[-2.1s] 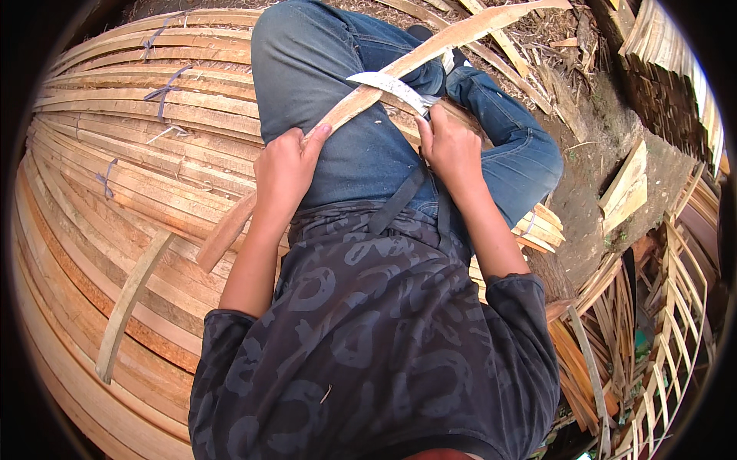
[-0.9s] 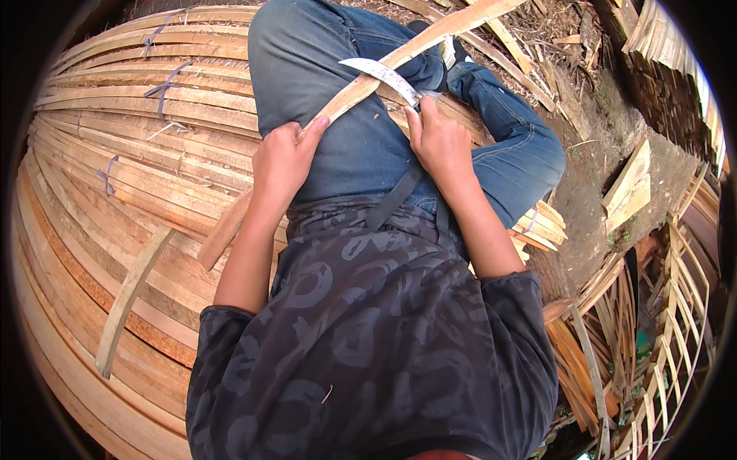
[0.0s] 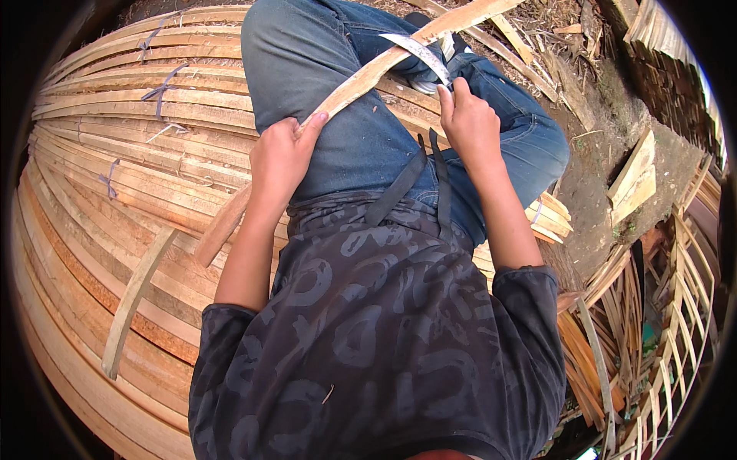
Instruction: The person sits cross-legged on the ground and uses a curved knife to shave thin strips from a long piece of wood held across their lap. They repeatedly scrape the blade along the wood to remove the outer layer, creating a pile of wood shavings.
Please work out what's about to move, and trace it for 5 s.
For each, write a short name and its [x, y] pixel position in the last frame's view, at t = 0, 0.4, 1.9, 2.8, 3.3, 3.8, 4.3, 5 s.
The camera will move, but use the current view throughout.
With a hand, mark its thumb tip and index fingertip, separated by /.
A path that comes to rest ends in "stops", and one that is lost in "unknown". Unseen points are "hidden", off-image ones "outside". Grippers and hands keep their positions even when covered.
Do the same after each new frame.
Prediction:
curved knife: [433, 62] [438, 62] [469, 66] [462, 71] [465, 63] [477, 77] [540, 69] [465, 58]
right hand: [435, 93]/[452, 100] [447, 89]/[465, 98] [467, 92]/[482, 103] [452, 93]/[452, 106] [447, 78]/[451, 97] [461, 97]/[465, 112] [509, 78]/[507, 92] [453, 75]/[457, 82]

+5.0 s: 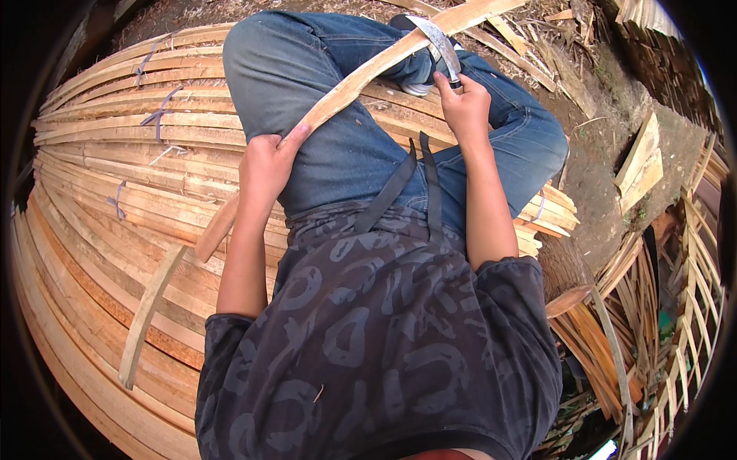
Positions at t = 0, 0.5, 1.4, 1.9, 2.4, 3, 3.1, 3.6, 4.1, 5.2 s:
long wooden slat: [355, 83] [355, 80] [354, 75] [352, 81] [352, 73] [348, 68] stops
curved knife: [449, 56] [559, 60] [458, 43] [456, 41] [554, 44] [414, 65] [395, 67] [407, 51] [446, 34] [422, 35]
left hand: [308, 126]/[282, 164] [304, 122]/[282, 164] [305, 119]/[283, 162] [311, 124]/[286, 164] [306, 116]/[289, 158] [304, 118]/[286, 164] [303, 118]/[285, 164] [301, 110]/[282, 154] [299, 108]/[279, 151] [296, 103]/[274, 147]
right hand: [438, 75]/[444, 81] [531, 69]/[533, 84] [452, 53]/[462, 60] [451, 57]/[462, 59] [528, 50]/[528, 65] [411, 94]/[413, 91] [400, 92]/[408, 90] [416, 69]/[441, 76] [446, 56]/[468, 69] [427, 61]/[452, 73]

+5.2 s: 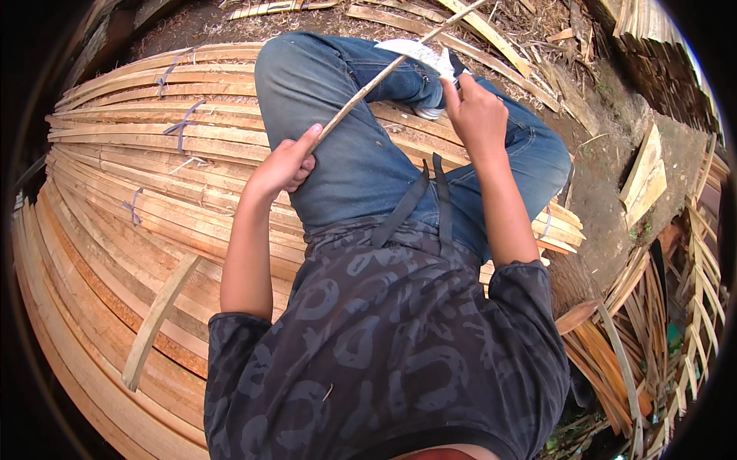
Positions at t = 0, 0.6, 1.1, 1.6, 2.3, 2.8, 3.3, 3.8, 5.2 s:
curved knife: [435, 61] [408, 88] [519, 60] [439, 59] [456, 52] [457, 57] [455, 54] [445, 62] [473, 56]
right hand: [440, 85]/[463, 97] [414, 103]/[439, 112] [515, 73]/[523, 91] [440, 71]/[466, 85] [457, 63]/[485, 78] [456, 70]/[482, 85] [459, 70]/[459, 101] [437, 84]/[445, 98] [473, 74]/[486, 75]

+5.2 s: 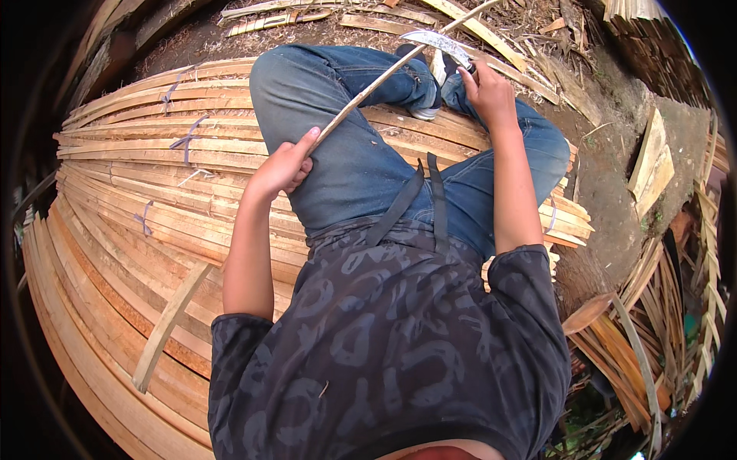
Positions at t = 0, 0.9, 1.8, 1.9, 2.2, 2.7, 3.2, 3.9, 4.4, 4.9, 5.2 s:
curved knife: [457, 53] [472, 97] [424, 82] [417, 87] [418, 89] [437, 82] [506, 77] [562, 68] [408, 93] [457, 84] [555, 85]
left hand: [318, 128]/[296, 165] [317, 130]/[305, 173] [316, 131]/[294, 171] [316, 131]/[293, 170] [316, 130]/[290, 167] [319, 130]/[290, 163] [310, 125]/[285, 163] [308, 128]/[283, 165] [318, 133]/[300, 174] [330, 139]/[306, 179] [329, 137]/[307, 178]
right hand: [459, 70]/[472, 70] [458, 121]/[459, 120] [430, 108]/[438, 101] [424, 112]/[432, 105] [426, 113]/[435, 106] [445, 107]/[456, 99] [503, 107]/[505, 108] [553, 95]/[551, 99] [417, 119]/[426, 116] [467, 108]/[478, 106] [546, 113]/[552, 116]

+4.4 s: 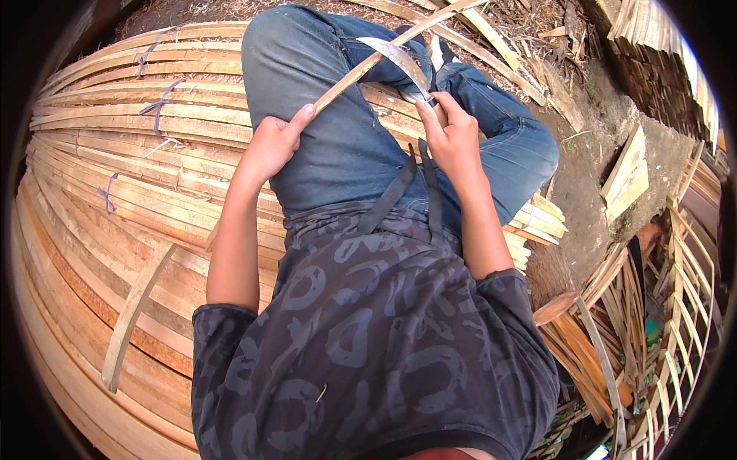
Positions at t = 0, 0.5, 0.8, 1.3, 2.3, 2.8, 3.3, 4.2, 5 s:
long wooden slat: [356, 74] [364, 78] [364, 73] [370, 81] [372, 87] [365, 80] [375, 77] [373, 78] [342, 104]
curved knife: [416, 75] [464, 74] [561, 92] [489, 59] [460, 76] [457, 60] [466, 68] [426, 78] [431, 92]
left hand: [311, 104]/[285, 149] [323, 112]/[291, 155] [323, 110]/[292, 153] [331, 115]/[295, 156] [335, 115]/[297, 155] [333, 111]/[299, 154] [336, 112]/[301, 153] [332, 111]/[297, 152] [299, 146]/[271, 180]
right hand: [423, 103]/[431, 101] [472, 99]/[482, 99] [549, 117]/[552, 120] [482, 86]/[492, 86] [467, 99]/[478, 99] [459, 91]/[475, 95] [468, 94]/[486, 107] [430, 102]/[450, 113] [428, 118]/[437, 123]

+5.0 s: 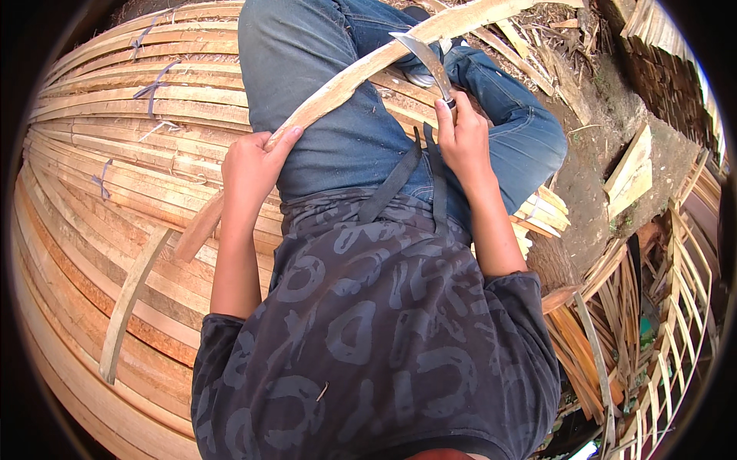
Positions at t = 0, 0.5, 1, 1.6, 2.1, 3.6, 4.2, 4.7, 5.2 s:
long wooden slat: [343, 85] [339, 82] [341, 81] [342, 75] [351, 74] [351, 71] [350, 70] stops
curved knife: [439, 75] [406, 74] [540, 70] [435, 51] [519, 56] [482, 48] [412, 66] [453, 57] [440, 55]
left hand: [297, 128]/[268, 164] [303, 123]/[273, 159] [304, 122]/[277, 159] [307, 117]/[278, 156] [316, 114]/[282, 154] [316, 109]/[284, 151] [310, 104]/[278, 142] unknown
right hand: [435, 102]/[444, 107] [413, 94]/[434, 99] [534, 89]/[538, 101] [434, 68]/[459, 80] [511, 73]/[522, 88] [477, 58]/[492, 69] [421, 94]/[433, 86] [454, 75]/[468, 81] [441, 74]/[457, 77]

